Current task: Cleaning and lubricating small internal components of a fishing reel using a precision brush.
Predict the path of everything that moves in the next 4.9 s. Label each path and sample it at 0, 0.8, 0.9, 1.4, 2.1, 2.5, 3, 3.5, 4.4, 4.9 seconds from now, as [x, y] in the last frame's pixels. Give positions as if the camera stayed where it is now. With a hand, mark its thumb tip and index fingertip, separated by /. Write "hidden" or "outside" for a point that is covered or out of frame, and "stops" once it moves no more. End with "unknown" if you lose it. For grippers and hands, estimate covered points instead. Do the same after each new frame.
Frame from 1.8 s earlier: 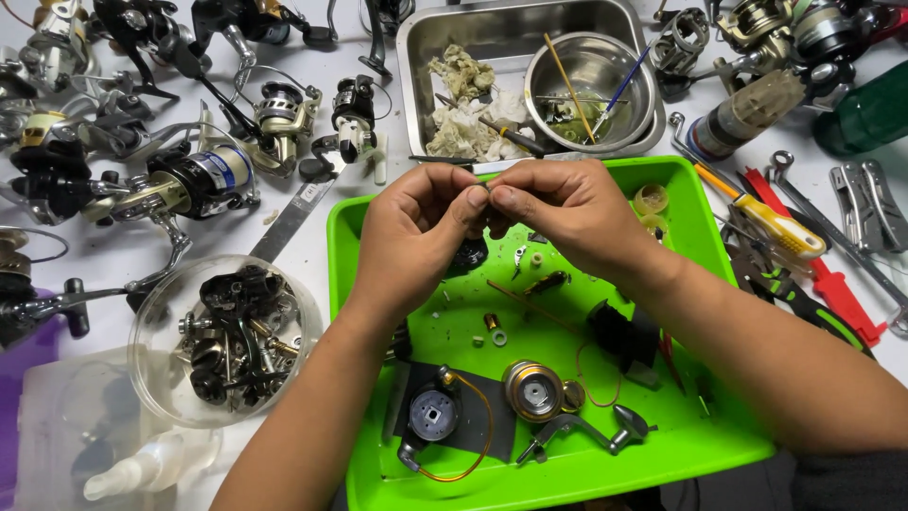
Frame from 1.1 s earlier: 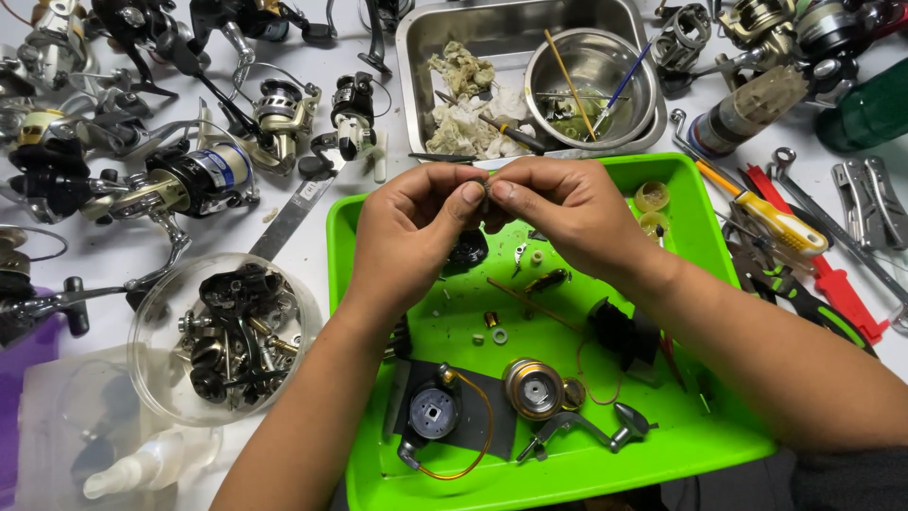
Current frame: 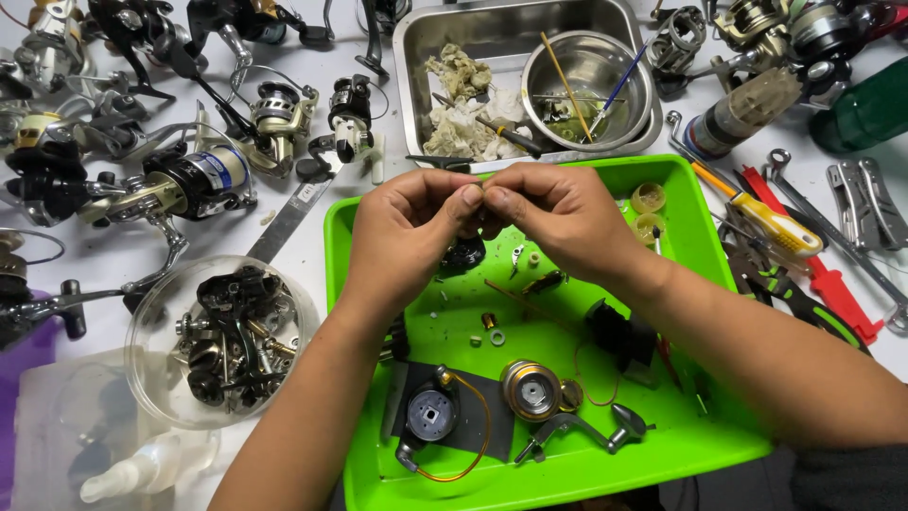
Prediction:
small dark piece of sandpaper: hidden hidden [468, 186] [453, 175] [463, 178] [470, 190] hidden hidden hidden [468, 183]
left hand: [476, 191]/[478, 183] [477, 190]/[485, 182] [479, 189]/[484, 176] [438, 164]/[448, 153] [456, 176]/[458, 162] [467, 185]/[471, 176] [468, 192]/[467, 169] [463, 192]/[468, 171] [473, 196]/[469, 169] [471, 191]/[461, 148]
right hand: [486, 197]/[471, 201] [485, 195]/[469, 199] [492, 186]/[476, 194] [503, 169]/[488, 174] [503, 169]/[486, 175] [492, 187]/[479, 191] [490, 185]/[484, 195] [495, 179]/[488, 191] [487, 186]/[481, 203] [491, 186]/[480, 203]

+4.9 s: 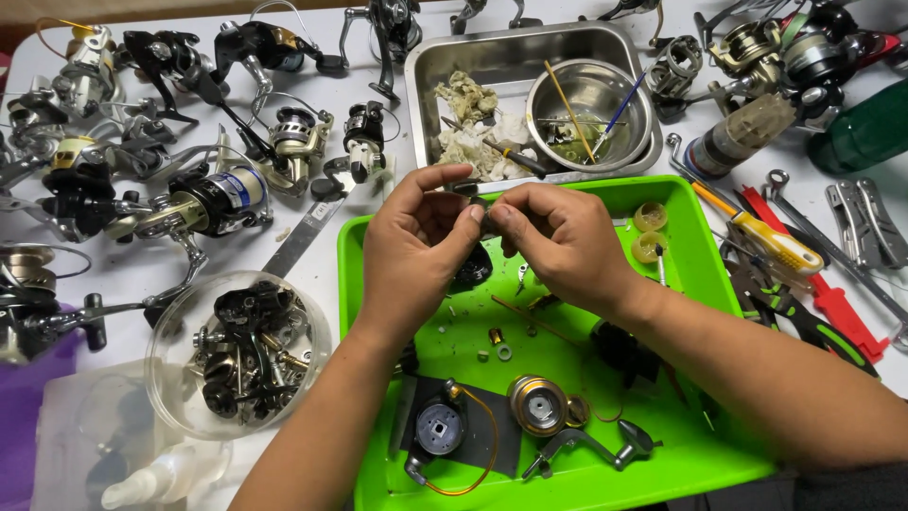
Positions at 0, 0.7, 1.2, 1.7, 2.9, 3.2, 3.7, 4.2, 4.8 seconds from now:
small round metal gear: [487, 217] [488, 214] [486, 219] [490, 206] [514, 171] [514, 181] stops
small dark piece of sandpaper: [477, 203] [476, 202] [478, 201] [479, 202] [504, 159] [504, 167] stops
left hand: [479, 211]/[471, 170] [469, 208]/[451, 160] [473, 206]/[457, 163] [472, 207]/[475, 194] [493, 165]/[497, 153] [495, 176]/[496, 172] [496, 183]/[499, 189] [495, 188]/[501, 193] [506, 183]/[514, 189]
right hand: [499, 207]/[488, 223] [502, 207]/[487, 220] [494, 215]/[486, 226] [501, 202]/[493, 209] [526, 172]/[523, 158] [518, 185]/[516, 169] [518, 190]/[516, 176] [516, 190]/[517, 179] [518, 185]/[519, 172]

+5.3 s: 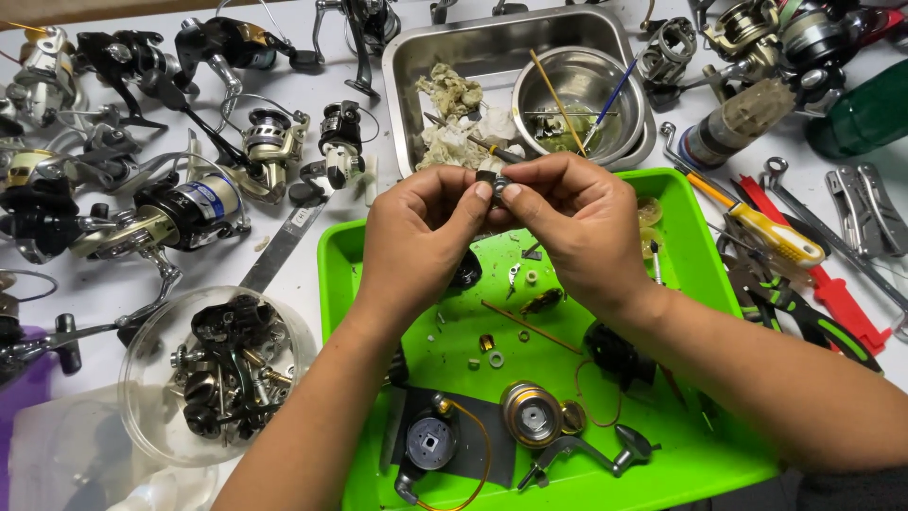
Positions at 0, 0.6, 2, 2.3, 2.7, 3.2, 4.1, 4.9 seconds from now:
small dark piece of sandpaper: [485, 177] [485, 174] [492, 182] [493, 181] [487, 171] [475, 161] [480, 170] [482, 173]
left hand: [493, 189]/[499, 192] [483, 185]/[486, 187] [496, 194]/[498, 194] [495, 192]/[497, 190] [485, 181]/[491, 184] [476, 172]/[476, 164] [477, 180]/[483, 184] [485, 186]/[494, 189]
right hand: [506, 189]/[505, 174] [496, 197]/[500, 174] [500, 200]/[500, 187] [506, 199]/[506, 184] [510, 185]/[507, 168] [517, 174]/[510, 150] [494, 192]/[502, 169] [504, 194]/[512, 184]

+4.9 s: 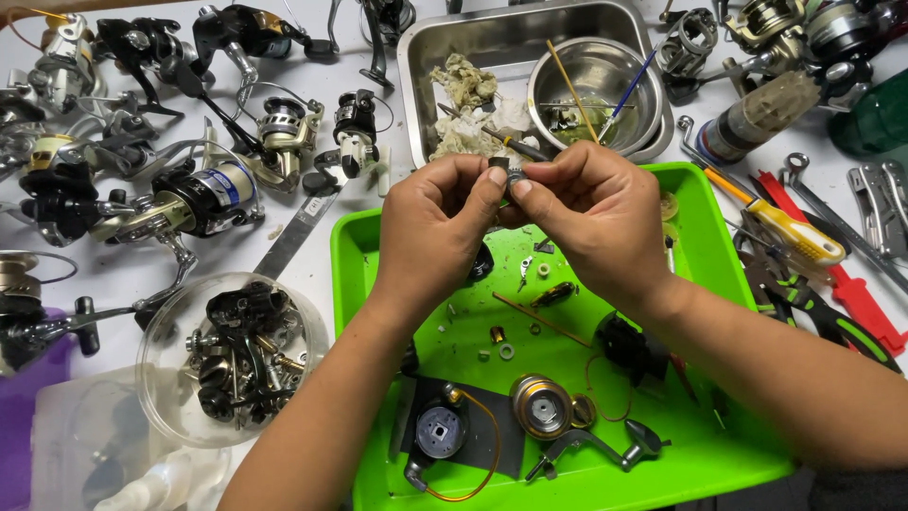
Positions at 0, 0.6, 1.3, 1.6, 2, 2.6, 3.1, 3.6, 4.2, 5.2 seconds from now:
small round metal gear: [515, 179] [516, 173] [515, 177] [511, 185] [511, 190] [515, 175] [520, 158] [512, 162] [508, 175] [508, 179]
left hand: [500, 176]/[509, 180] [510, 182]/[519, 180] [506, 176]/[515, 176] [507, 174]/[511, 184] [506, 177]/[510, 189] [500, 175]/[505, 175] [489, 167]/[493, 162] [487, 162]/[495, 162] [490, 169]/[498, 170] [492, 168]/[503, 174]
right hand: [519, 184]/[527, 175] [522, 178]/[530, 171] [518, 182]/[525, 175] [507, 190]/[516, 180] [514, 191]/[513, 176] [516, 180]/[516, 157] [523, 162]/[523, 137] [518, 169]/[517, 150] [508, 182]/[515, 168] [505, 188]/[508, 160]

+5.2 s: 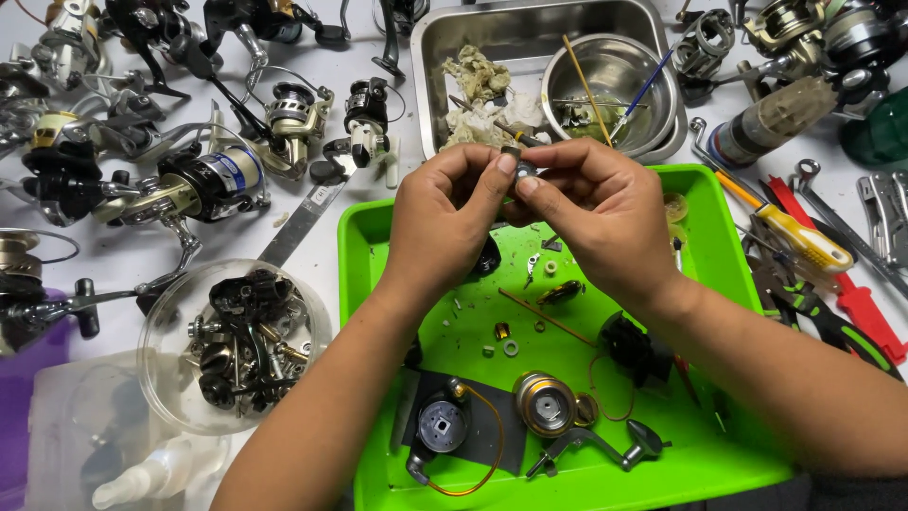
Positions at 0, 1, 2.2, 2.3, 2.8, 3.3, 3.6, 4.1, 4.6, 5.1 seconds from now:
left hand: [507, 163]/[518, 169] [510, 163]/[522, 178] [506, 163]/[516, 186] [510, 166]/[520, 180] [512, 165]/[519, 185] [505, 154]/[513, 164] [502, 156]/[498, 146] [513, 160]/[510, 155] [506, 169]/[512, 174] [510, 171]/[518, 175]
right hand: [521, 183]/[524, 156] [516, 188]/[517, 163] [515, 197]/[514, 176] [524, 185]/[522, 163] [518, 194]/[515, 172] [532, 175]/[533, 152] [542, 159]/[537, 153] [534, 164]/[533, 152] [529, 175]/[532, 167] [534, 177]/[537, 168]

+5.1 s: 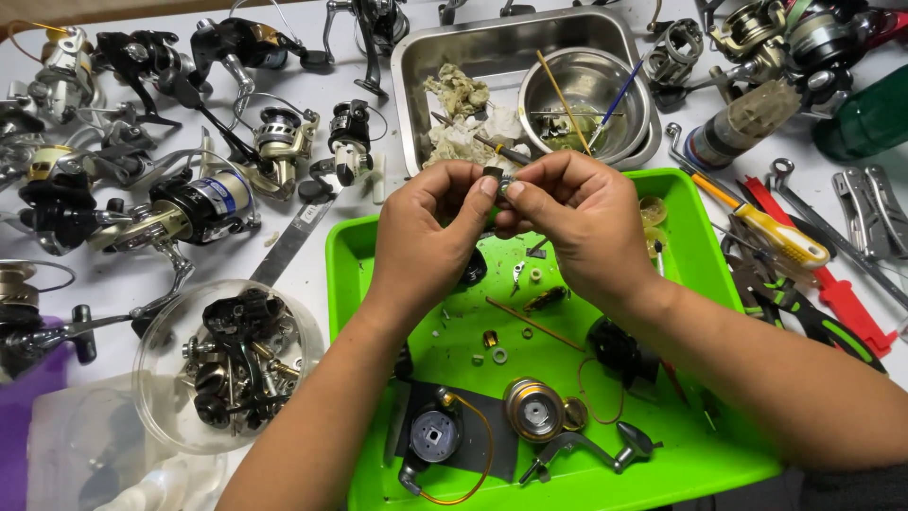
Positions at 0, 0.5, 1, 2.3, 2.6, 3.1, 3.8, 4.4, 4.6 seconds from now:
right hand: [510, 187]/[514, 178] [507, 186]/[509, 170] [505, 193]/[512, 184] [498, 200]/[507, 187] [502, 197]/[506, 167] [507, 193]/[531, 171] [509, 183]/[507, 169] [510, 183]/[512, 177] [505, 190]/[510, 182]

